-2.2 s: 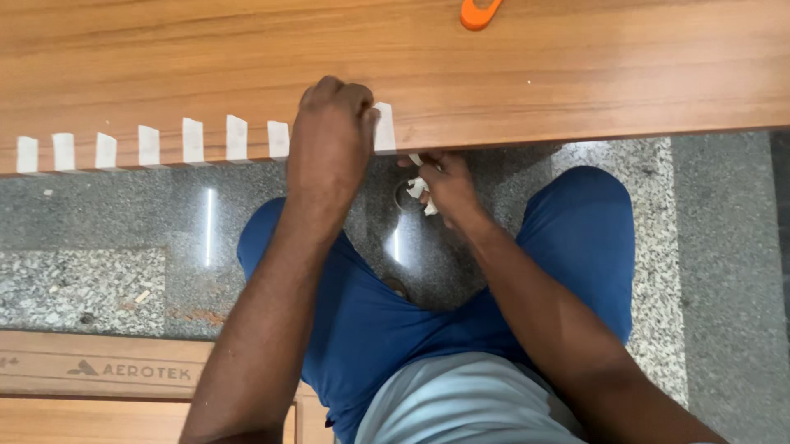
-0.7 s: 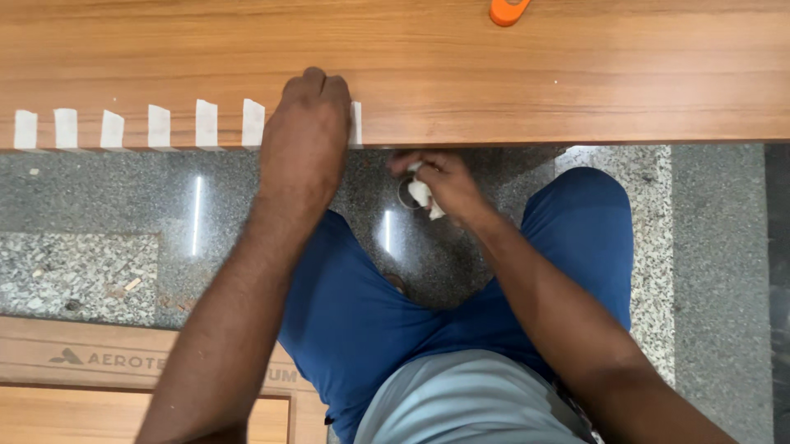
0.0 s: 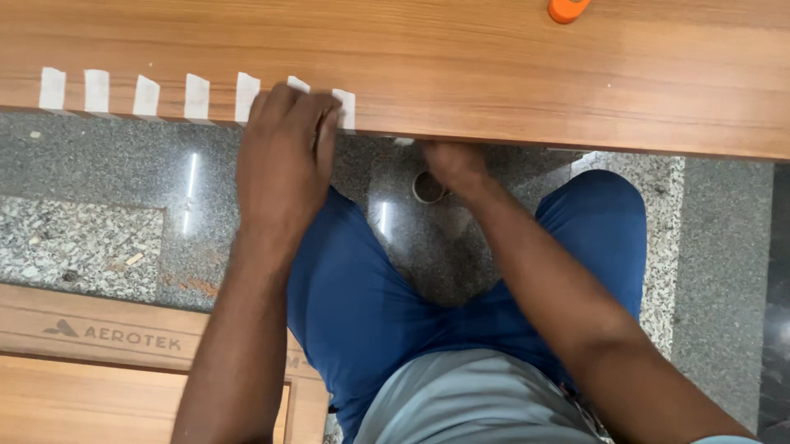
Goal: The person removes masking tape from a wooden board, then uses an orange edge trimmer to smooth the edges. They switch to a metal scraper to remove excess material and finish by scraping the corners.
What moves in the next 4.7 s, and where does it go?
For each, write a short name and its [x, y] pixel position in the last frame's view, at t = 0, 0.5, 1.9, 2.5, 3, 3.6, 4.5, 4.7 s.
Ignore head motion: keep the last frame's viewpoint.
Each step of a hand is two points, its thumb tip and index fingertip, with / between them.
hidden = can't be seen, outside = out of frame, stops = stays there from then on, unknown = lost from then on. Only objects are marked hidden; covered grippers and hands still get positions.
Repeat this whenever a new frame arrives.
crumpled wad of masking tape: [405, 142] [420, 186] [369, 183] [339, 151] [371, 179] [299, 182] [293, 184] [260, 181]
masking tape strip: [197, 97] [197, 97] [197, 97] [197, 97] [197, 97] [197, 97] [199, 125] [228, 142]
masking tape strip: [246, 96] [246, 96] [246, 96] [246, 96] [246, 96] [257, 135] hidden hidden
left hand: [332, 122]/[331, 109] [330, 99]/[330, 97] [293, 92]/[285, 88] [241, 138]/[237, 128] [226, 75]/[223, 74] [234, 175]/[229, 157] [186, 132]/[180, 129] [190, 177]/[190, 164]
right hand: [420, 125]/[423, 111] [421, 155]/[414, 163] [354, 166]/[343, 164] [335, 130]/[332, 121] [360, 152]/[355, 154] [279, 149]/[274, 161] [266, 151]/[249, 163] [224, 141]/[208, 150]

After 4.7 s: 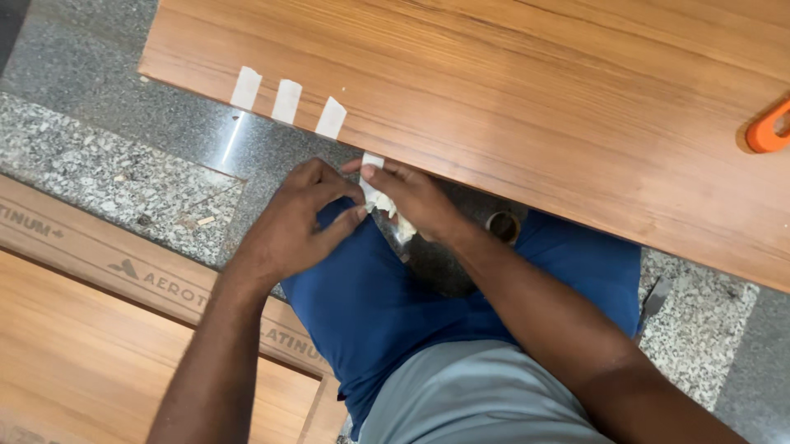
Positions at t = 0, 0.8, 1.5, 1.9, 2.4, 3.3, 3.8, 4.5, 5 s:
crumpled wad of masking tape: [391, 212] [406, 212] [391, 154] [377, 190] [310, 160] [351, 183] [331, 188] [320, 192] [317, 182]
masking tape strip: [246, 88] [246, 88] [246, 88] [246, 88] [246, 88] [251, 88] [255, 79] [264, 75] [249, 130]
left hand: [354, 210]/[357, 197] [328, 111]/[321, 103] [275, 88]/[269, 78] [290, 89]/[281, 80] [245, 152]/[251, 142] [237, 57]/[237, 61] [244, 76]/[235, 72] [248, 78]/[241, 72] [229, 156]/[230, 149]
right hand: [371, 167]/[350, 169] [386, 157]/[386, 191] [385, 116]/[395, 104] [361, 148]/[366, 176] [293, 135]/[292, 129] [321, 145]/[325, 156] [299, 150]/[287, 164] [277, 154]/[280, 172] [272, 134]/[266, 126]

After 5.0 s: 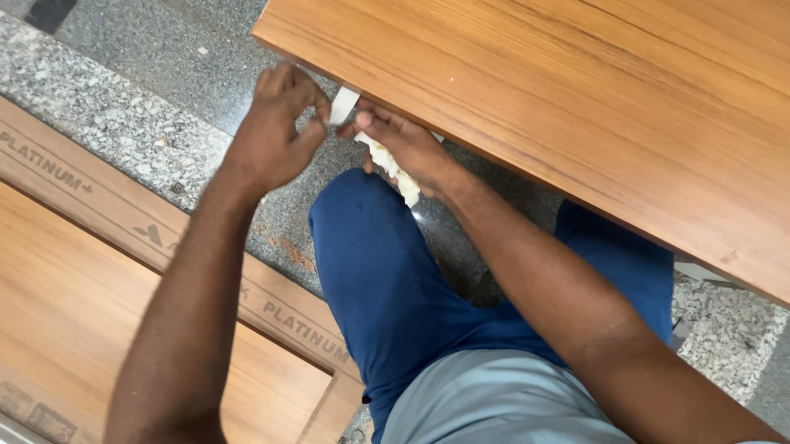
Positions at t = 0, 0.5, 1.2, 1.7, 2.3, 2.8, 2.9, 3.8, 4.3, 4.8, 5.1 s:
crumpled wad of masking tape: [391, 168] [434, 165] [684, 353] hidden hidden hidden hidden hidden hidden hidden hidden
left hand: [319, 127]/[320, 121] [313, 83]/[338, 72] [384, 109]/[398, 116] [551, 239]/[549, 236] outside outside outside outside outside outside outside
right hand: [363, 113]/[349, 105] [420, 119]/[419, 118] [706, 331]/[687, 322] [653, 371]/[669, 374] outside outside outside outside outside outside outside

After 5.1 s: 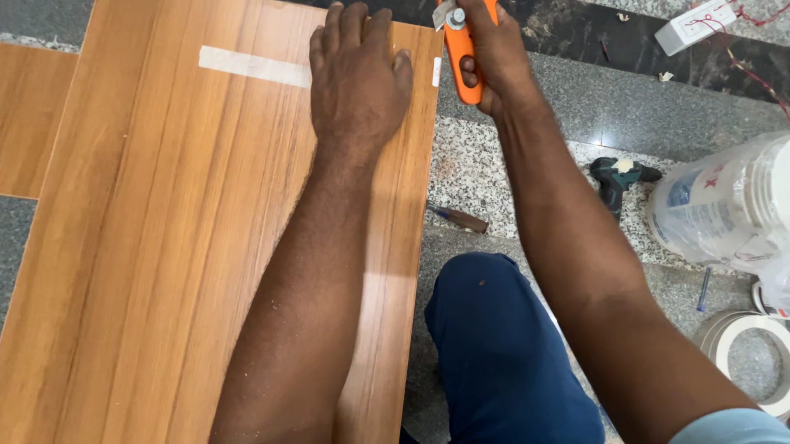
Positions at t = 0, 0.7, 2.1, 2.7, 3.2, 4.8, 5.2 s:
orange edge trimmer: [467, 25] [467, 40] [477, 123] [462, 112] [467, 98] outside [427, 364]
left hand: [403, 55]/[377, 10] [409, 53]/[388, 6] [410, 78]/[386, 54] [317, 277]/[267, 219] [320, 274]/[267, 212] [326, 293]/[266, 249] outside
right hand: outside/[458, 16] [477, 19]/[466, 35] [476, 117]/[458, 126] [468, 108]/[454, 118] [465, 83]/[455, 109] outside [438, 359]/[436, 362]

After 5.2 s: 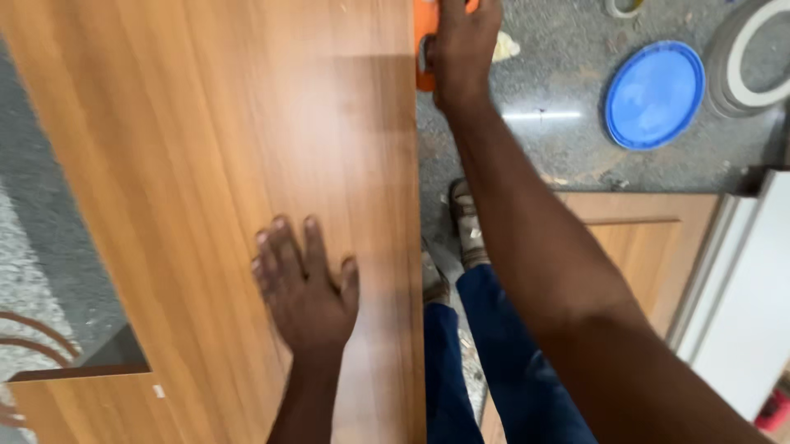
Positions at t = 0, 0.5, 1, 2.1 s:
orange edge trimmer: [432, 27] [454, 247] [424, 190] [454, 338]
left hand: [349, 245]/[307, 202] [344, 252]/[301, 216] [345, 255]/[303, 220] unknown
right hand: outside/[441, 13] [446, 253]/[439, 253] [442, 174]/[437, 171] [449, 352]/[443, 335]

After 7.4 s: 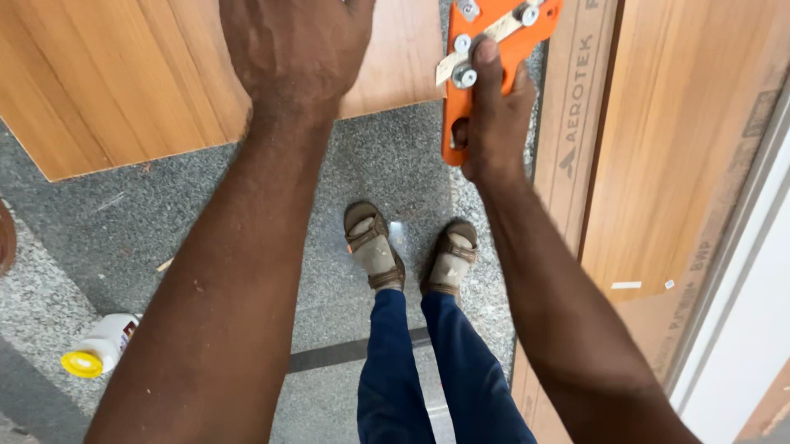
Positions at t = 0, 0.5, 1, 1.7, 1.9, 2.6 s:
orange edge trimmer: [489, 47] [491, 60] [516, 101] outside outside hidden
right hand: [484, 40]/[469, 66] [488, 49]/[471, 75] [534, 87]/[492, 105] outside outside outside

